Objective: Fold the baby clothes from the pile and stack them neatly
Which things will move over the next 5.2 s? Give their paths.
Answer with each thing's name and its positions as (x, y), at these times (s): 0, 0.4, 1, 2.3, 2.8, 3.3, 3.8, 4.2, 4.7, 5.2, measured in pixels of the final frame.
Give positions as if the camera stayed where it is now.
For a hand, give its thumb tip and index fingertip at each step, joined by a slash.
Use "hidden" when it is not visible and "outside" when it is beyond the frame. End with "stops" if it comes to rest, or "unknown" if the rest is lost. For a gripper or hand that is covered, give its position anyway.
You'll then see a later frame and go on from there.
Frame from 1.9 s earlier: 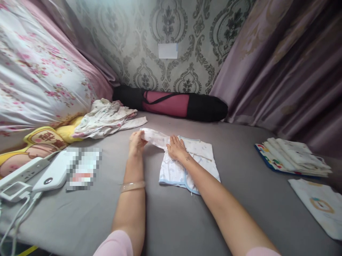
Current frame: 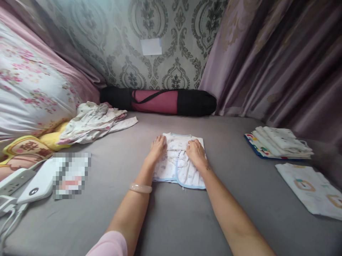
white baby shirt with blue trim: (179, 159) (179, 159) (178, 159) (180, 159) (182, 161) (182, 164) (182, 162) (182, 161) (183, 153) (185, 148)
left hand: (165, 146)/(166, 138) (165, 147)/(169, 140) (160, 140)/(164, 135) (166, 146)/(168, 141) (162, 154)/(162, 147) (152, 177)/(157, 169) (150, 181)/(157, 178) (152, 176)/(158, 174) (156, 152)/(158, 149) (161, 145)/(162, 141)
right hand: (191, 146)/(187, 145) (191, 146)/(188, 141) (177, 145)/(177, 137) (196, 161)/(194, 149) (212, 198)/(215, 199) (202, 202)/(193, 203) (220, 191)/(207, 187) (216, 187)/(206, 182) (216, 161)/(209, 157) (211, 145)/(206, 141)

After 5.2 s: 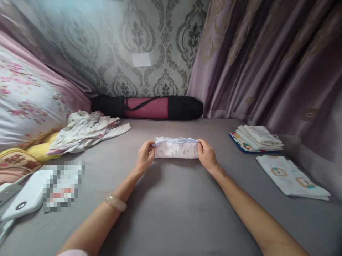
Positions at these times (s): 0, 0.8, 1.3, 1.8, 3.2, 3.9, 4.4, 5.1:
left hand: (154, 147)/(155, 144) (157, 140)/(159, 138) (156, 140)/(156, 139) (174, 147)/(171, 142) (167, 147)/(167, 142) (165, 147)/(162, 142) (162, 146)/(162, 143) (162, 145)/(163, 141)
right hand: (199, 144)/(195, 141) (189, 144)/(192, 144) (194, 144)/(195, 144) (188, 138)/(185, 139) (175, 148)/(177, 142) (185, 146)/(187, 140) (194, 139)/(191, 138) (184, 148)/(185, 141)

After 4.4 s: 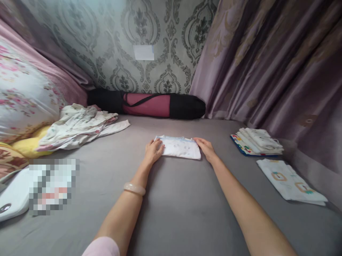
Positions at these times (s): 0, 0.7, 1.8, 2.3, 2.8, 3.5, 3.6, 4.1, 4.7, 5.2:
left hand: (162, 146)/(163, 142) (163, 145)/(164, 140) (157, 144)/(161, 138) (152, 144)/(157, 136) (148, 141)/(152, 135) (146, 140)/(150, 134) (146, 140)/(150, 135) (161, 143)/(166, 138) (176, 150)/(175, 144) (175, 146)/(175, 142)
right hand: (196, 140)/(192, 138) (185, 149)/(186, 142) (165, 145)/(166, 138) (165, 145)/(164, 139) (157, 145)/(158, 137) (151, 145)/(154, 138) (151, 144)/(153, 137) (173, 147)/(174, 141) (200, 145)/(198, 144) (193, 146)/(194, 152)

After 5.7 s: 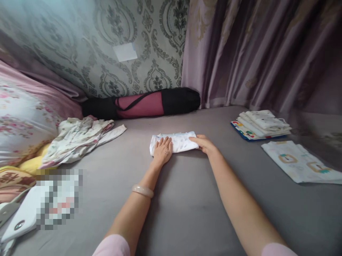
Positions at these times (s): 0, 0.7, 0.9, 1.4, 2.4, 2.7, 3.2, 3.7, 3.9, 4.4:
white baby shirt with blue trim: (174, 143) (166, 140) (160, 140) (158, 144) (159, 143) (158, 144) (162, 143) stops
left hand: (171, 143)/(171, 138) (171, 146)/(172, 140) (168, 147)/(171, 140) (148, 140)/(151, 144) (152, 143)/(153, 145) (147, 140)/(150, 142) (144, 140)/(147, 141) unknown
right hand: (189, 139)/(188, 139) (169, 134)/(170, 132) (160, 134)/(161, 133) (150, 141)/(153, 139) (159, 140)/(162, 133) (159, 139)/(163, 134) (152, 142)/(156, 135) (143, 149)/(148, 141) (146, 146)/(150, 140) (162, 147)/(165, 139)

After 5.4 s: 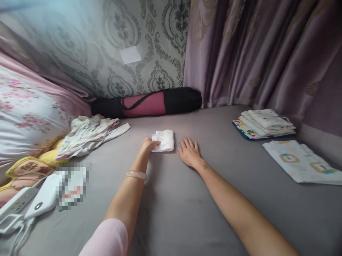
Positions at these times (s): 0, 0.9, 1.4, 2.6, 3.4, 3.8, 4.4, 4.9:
white baby shirt with blue trim: hidden (153, 135) (164, 139) (165, 145) (171, 148) (170, 148) stops
right hand: (179, 148)/(182, 141) (180, 148)/(181, 141) (179, 148)/(181, 141) (189, 139)/(192, 136) (188, 139)/(191, 136) (185, 141)/(186, 138) (182, 143)/(182, 145) (178, 146)/(178, 147)

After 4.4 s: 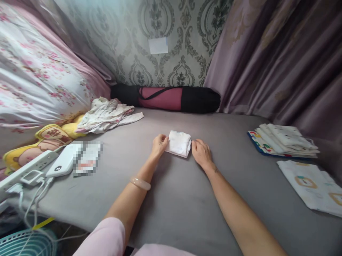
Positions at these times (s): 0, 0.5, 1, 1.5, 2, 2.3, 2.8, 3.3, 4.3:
white baby shirt with blue trim: (178, 144) (179, 144) (180, 143) (199, 152) (274, 171) (318, 177) (326, 185) (319, 185) (322, 187)
left hand: (168, 137)/(168, 138) (177, 140)/(174, 140) (178, 141)/(176, 134) (185, 148)/(184, 142) (171, 141)/(169, 139) (170, 142)/(168, 139) (167, 141)/(166, 137) (169, 141)/(167, 138) (170, 142)/(167, 140)
right hand: (193, 142)/(192, 144) (189, 144)/(188, 146) (189, 141)/(186, 144) (205, 147)/(206, 145) (280, 165)/(276, 158) (332, 170)/(330, 165) outside/(338, 177) outside (299, 169)/(307, 167)

